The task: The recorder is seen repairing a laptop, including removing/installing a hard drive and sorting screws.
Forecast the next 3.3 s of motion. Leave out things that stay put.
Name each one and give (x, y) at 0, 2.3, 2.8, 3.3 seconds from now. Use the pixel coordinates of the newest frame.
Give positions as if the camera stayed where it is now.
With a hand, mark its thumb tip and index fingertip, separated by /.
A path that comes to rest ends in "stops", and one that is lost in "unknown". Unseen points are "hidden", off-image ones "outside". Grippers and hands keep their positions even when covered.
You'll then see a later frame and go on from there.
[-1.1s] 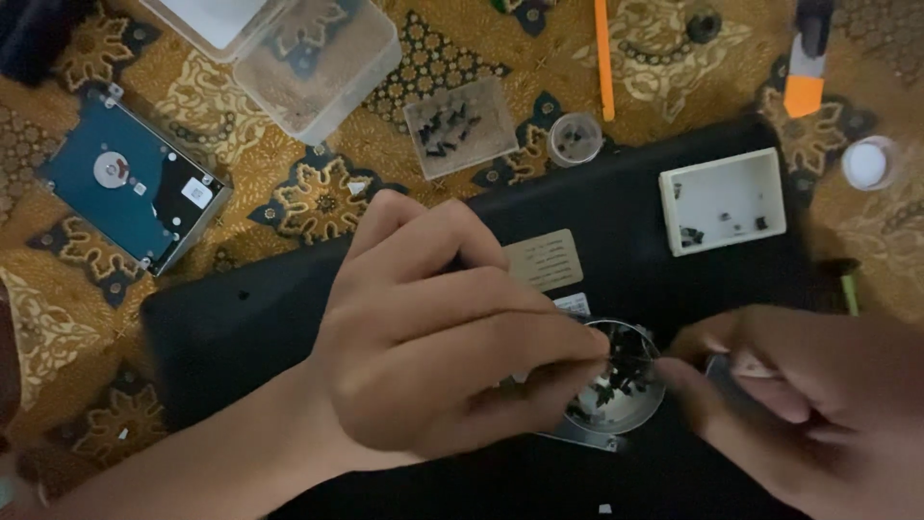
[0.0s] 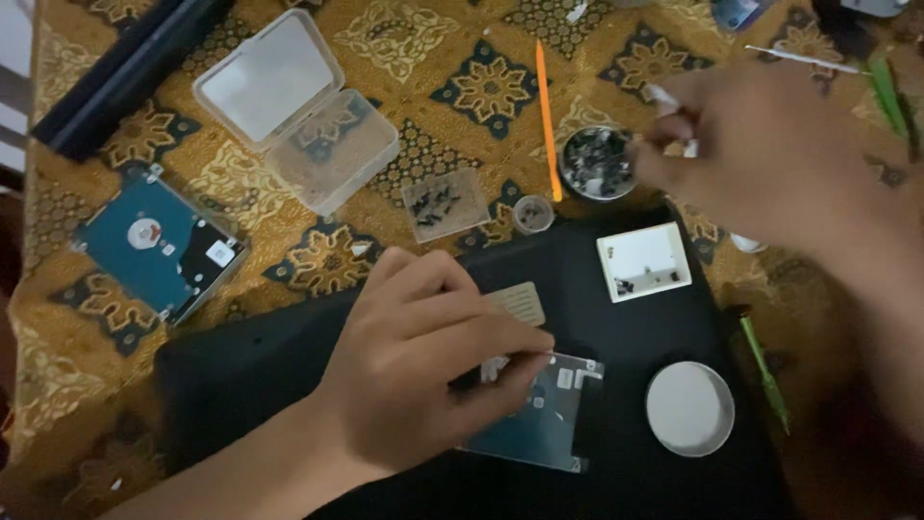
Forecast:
round metal tin of screws: (599, 162) (615, 146) stops
blue hard drive in metal bracket: (527, 412) (533, 370) (544, 378) (537, 394)
left hand: (538, 364)/(537, 343) (550, 320)/(556, 282) (572, 335)/(580, 298) (640, 256)/(642, 247)

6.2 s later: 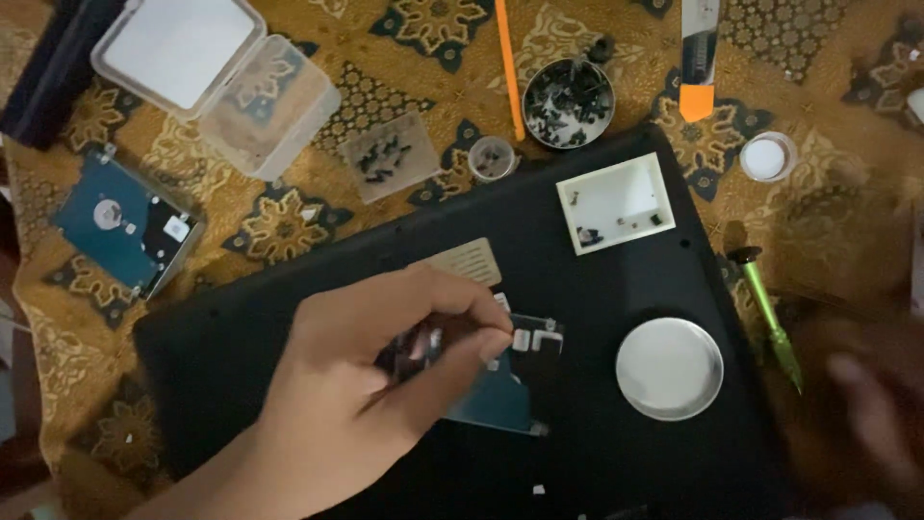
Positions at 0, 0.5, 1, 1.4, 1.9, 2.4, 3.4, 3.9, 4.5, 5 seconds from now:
green precision screwdriver: (770, 318) (746, 376) outside hidden hidden outside outside outside outside outside
tiny screw: hidden (504, 419) (555, 414) (540, 412) (538, 392) (539, 384) hidden hidden hidden hidden
left hand: (494, 346)/(497, 327) (500, 380)/(513, 365) (501, 392)/(545, 372) (484, 389)/(526, 369) (484, 373)/(524, 349) (495, 380)/(529, 362) (520, 426)/(542, 395) (518, 439)/(539, 397) (521, 440)/(534, 406) (519, 442)/(526, 409)

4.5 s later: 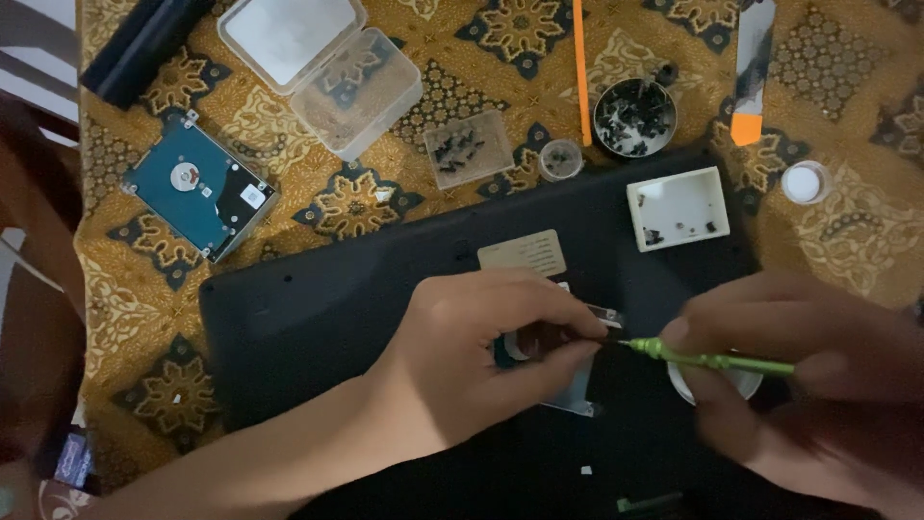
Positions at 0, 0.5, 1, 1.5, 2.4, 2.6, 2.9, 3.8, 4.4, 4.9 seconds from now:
green precision screwdriver: (715, 360) (699, 363) (675, 357) (641, 342) hidden hidden hidden (701, 317) (689, 319) (687, 317)
blue hard drive in metal bracket: (546, 358) (546, 358) (560, 371) (553, 364) (551, 359) (550, 359) (559, 365) (568, 364) stops
left hand: (580, 358)/(593, 328) (577, 362)/(585, 330) (597, 361)/(602, 338) (599, 354)/(608, 334) (594, 362)/(613, 325) (597, 373)/(612, 324) (616, 436)/(613, 319) (608, 448)/(606, 310) (607, 438)/(601, 302) (606, 438)/(601, 301)
right hand: (693, 365)/(732, 306) (678, 390)/(743, 319) (665, 395)/(682, 336) (675, 392)/(662, 303) (676, 388)/(653, 312) (673, 388)/(661, 315) (691, 393)/(655, 320) (714, 358)/(713, 263) (713, 363)/(707, 279) (719, 364)/(714, 279)

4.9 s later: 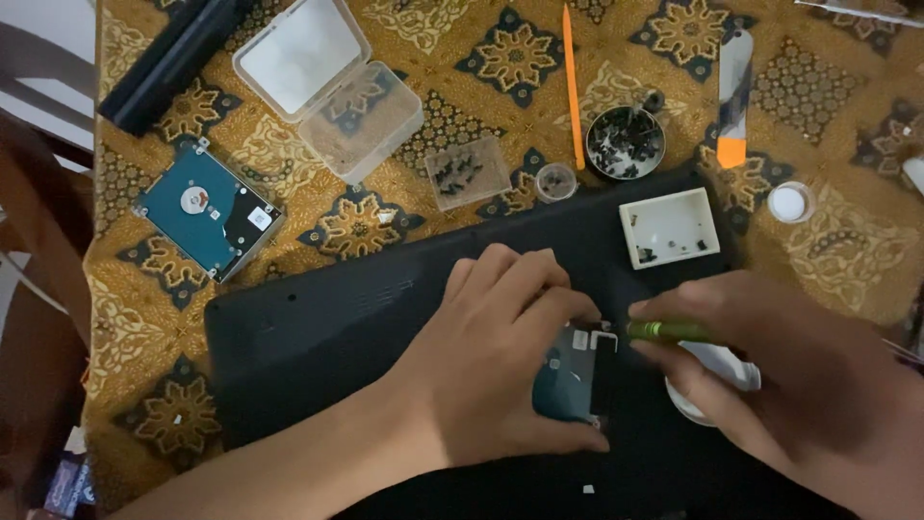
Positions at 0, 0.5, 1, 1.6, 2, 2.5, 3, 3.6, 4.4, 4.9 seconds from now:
green precision screwdriver: (668, 331) (669, 330) (647, 343) (656, 328) (646, 339) (638, 336) (631, 333) (638, 335) (636, 331) (631, 324)
right hand: (701, 376)/(691, 294) (698, 374)/(681, 295) (646, 378)/(634, 322) (643, 374)/(651, 365) (647, 384)/(631, 329) (659, 417)/(634, 337) (654, 406)/(636, 335) (655, 388)/(636, 319) (653, 394)/(633, 321) (655, 371)/(651, 325)

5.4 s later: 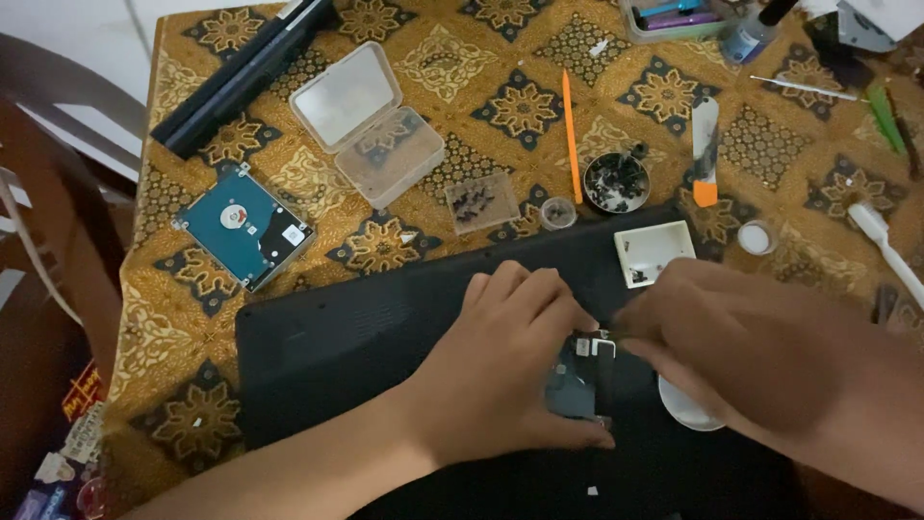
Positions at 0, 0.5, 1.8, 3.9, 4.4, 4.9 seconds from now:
green precision screwdriver: hidden hidden (860, 357) (861, 371) (879, 370) (903, 362)
blue hard drive in metal bracket: (566, 380) (572, 375) (531, 372) stops
left hand: (606, 449)/(583, 333) (610, 449)/(585, 333) outside/(563, 473) unknown
right hand: (646, 366)/(641, 332) (644, 369)/(638, 341) (814, 349)/(921, 293) (832, 355)/outside (838, 361)/outside (858, 352)/outside

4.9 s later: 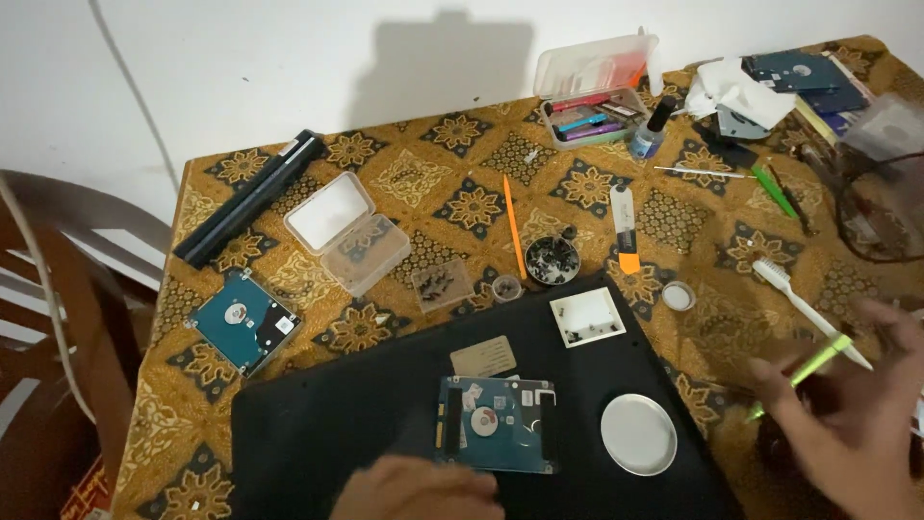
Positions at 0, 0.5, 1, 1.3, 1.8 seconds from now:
green precision screwdriver: (801, 373) (697, 371) stops
blue hard drive in metal bracket: (497, 423) (507, 445) (515, 435) (516, 430) (505, 438)
right hand: (767, 369)/(855, 308) (703, 405)/(666, 339) (710, 415)/(679, 351) (710, 418)/(678, 364) (704, 410)/(671, 354)

